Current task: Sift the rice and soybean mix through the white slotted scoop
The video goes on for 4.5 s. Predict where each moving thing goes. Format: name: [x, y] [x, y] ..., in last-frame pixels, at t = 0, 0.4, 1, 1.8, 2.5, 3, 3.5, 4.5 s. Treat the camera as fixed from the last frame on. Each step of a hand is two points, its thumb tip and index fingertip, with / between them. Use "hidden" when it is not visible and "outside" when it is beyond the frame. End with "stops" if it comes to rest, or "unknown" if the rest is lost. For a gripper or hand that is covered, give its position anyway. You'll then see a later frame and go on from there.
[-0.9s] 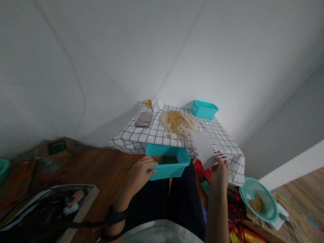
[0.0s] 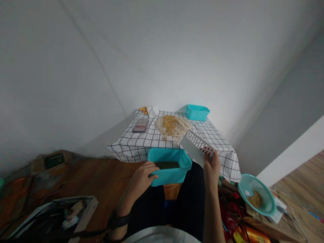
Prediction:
white slotted scoop: [196, 148] [187, 143] [185, 134] [187, 141] [187, 140] [188, 139] [182, 138] [189, 142]
right hand: [206, 153]/[205, 150] [196, 147]/[196, 143] [195, 137]/[195, 136] [198, 144]/[196, 143] [198, 143]/[197, 143] [198, 143]/[198, 143] [192, 142]/[191, 140] [199, 147]/[199, 144]

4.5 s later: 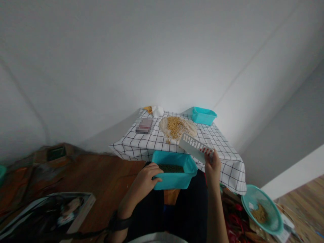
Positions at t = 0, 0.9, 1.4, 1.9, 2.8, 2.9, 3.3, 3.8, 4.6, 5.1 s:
white slotted scoop: [195, 148] [195, 151] [189, 144] [188, 145] [187, 145] [184, 146] [189, 145] [193, 142] [192, 143] [191, 144]
left hand: [160, 177]/[164, 177] [159, 177]/[163, 177] [156, 177]/[161, 176] [156, 177]/[160, 177] [156, 177]/[160, 177] [156, 177]/[160, 177] [155, 178]/[159, 178] [157, 171]/[161, 170] [157, 171]/[161, 169] [157, 173]/[160, 172]
right hand: [206, 154]/[206, 151] [207, 157]/[206, 155] [200, 149]/[199, 148] [199, 151]/[197, 150] [198, 152]/[197, 149] [195, 151]/[194, 148] [199, 152]/[198, 149] [203, 148]/[202, 146] [201, 150]/[200, 149] [202, 152]/[199, 148]

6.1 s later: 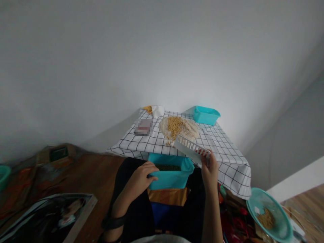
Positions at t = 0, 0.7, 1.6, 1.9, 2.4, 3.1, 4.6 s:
white slotted scoop: [190, 149] [190, 149] [190, 145] [189, 144] [193, 140] [186, 139] [183, 137]
left hand: [156, 177]/[160, 175] [157, 175]/[160, 174] [157, 170]/[160, 169] [156, 173]/[160, 172] [156, 174]/[159, 176] [156, 174]/[162, 174] [154, 170]/[159, 171]
right hand: [202, 155]/[200, 153] [203, 154]/[201, 153] [199, 149]/[199, 148] [198, 146]/[199, 144] [202, 141]/[206, 140] [196, 140]/[198, 140] [192, 139]/[195, 138]

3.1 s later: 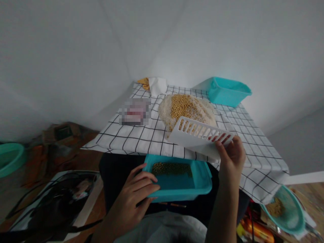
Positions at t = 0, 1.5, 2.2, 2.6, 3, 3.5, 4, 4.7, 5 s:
white slotted scoop: [201, 137] [195, 133] [196, 132] [195, 134] [196, 144] [220, 136] [216, 134] [211, 133] [210, 134]
left hand: [152, 191]/[160, 193] [150, 184]/[157, 187] [149, 183]/[157, 187] [149, 184]/[157, 187] [148, 184]/[157, 187] [157, 188]/[163, 191] stops
right hand: [218, 141]/[223, 141] [211, 139]/[216, 138] [212, 139]/[217, 139] [211, 140]/[216, 139] [216, 141]/[219, 144] [242, 141]/[244, 145] [236, 140]/[236, 143] [233, 140]/[231, 141] [230, 139]/[229, 142]

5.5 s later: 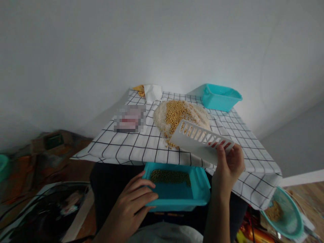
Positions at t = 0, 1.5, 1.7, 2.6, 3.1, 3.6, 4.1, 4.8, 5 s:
white slotted scoop: [201, 141] [205, 145] [205, 145] [205, 145] [202, 146] [216, 147] [211, 146] stops
right hand: [221, 146]/[222, 147] [226, 146]/[228, 152] [226, 147]/[227, 152] [225, 147]/[227, 152] [222, 148]/[225, 152] [240, 150]/[243, 155] [235, 148]/[237, 153] stops

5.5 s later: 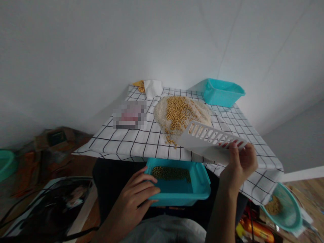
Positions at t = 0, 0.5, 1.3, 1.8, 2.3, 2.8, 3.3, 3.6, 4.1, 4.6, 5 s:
white slotted scoop: [211, 142] [209, 142] [205, 143] [211, 139] [205, 141] [203, 140] [209, 137] [205, 137] [197, 139] [198, 144] [204, 136]
teal rectangular plastic bin with beans: [176, 182] [176, 182] [173, 181] [173, 179] [173, 180] [170, 179] [170, 177] [170, 176] [169, 176] stops
left hand: [155, 193]/[161, 196] [154, 191]/[161, 196] [149, 191]/[156, 194] [149, 184]/[155, 188] [149, 185]/[154, 189] [148, 181]/[151, 186] [147, 181]/[149, 186] [148, 181]/[150, 185] [150, 180]/[151, 185] [150, 179]/[151, 184] [150, 182]/[153, 186]
right hand: [233, 143]/[235, 148] [232, 143]/[233, 149] [228, 143]/[229, 149] [235, 144]/[234, 147] [229, 143]/[228, 147] [225, 142]/[224, 145] [233, 139]/[233, 142] [228, 139]/[228, 143] [219, 140]/[219, 143] [221, 141]/[223, 146] [226, 140]/[226, 142]

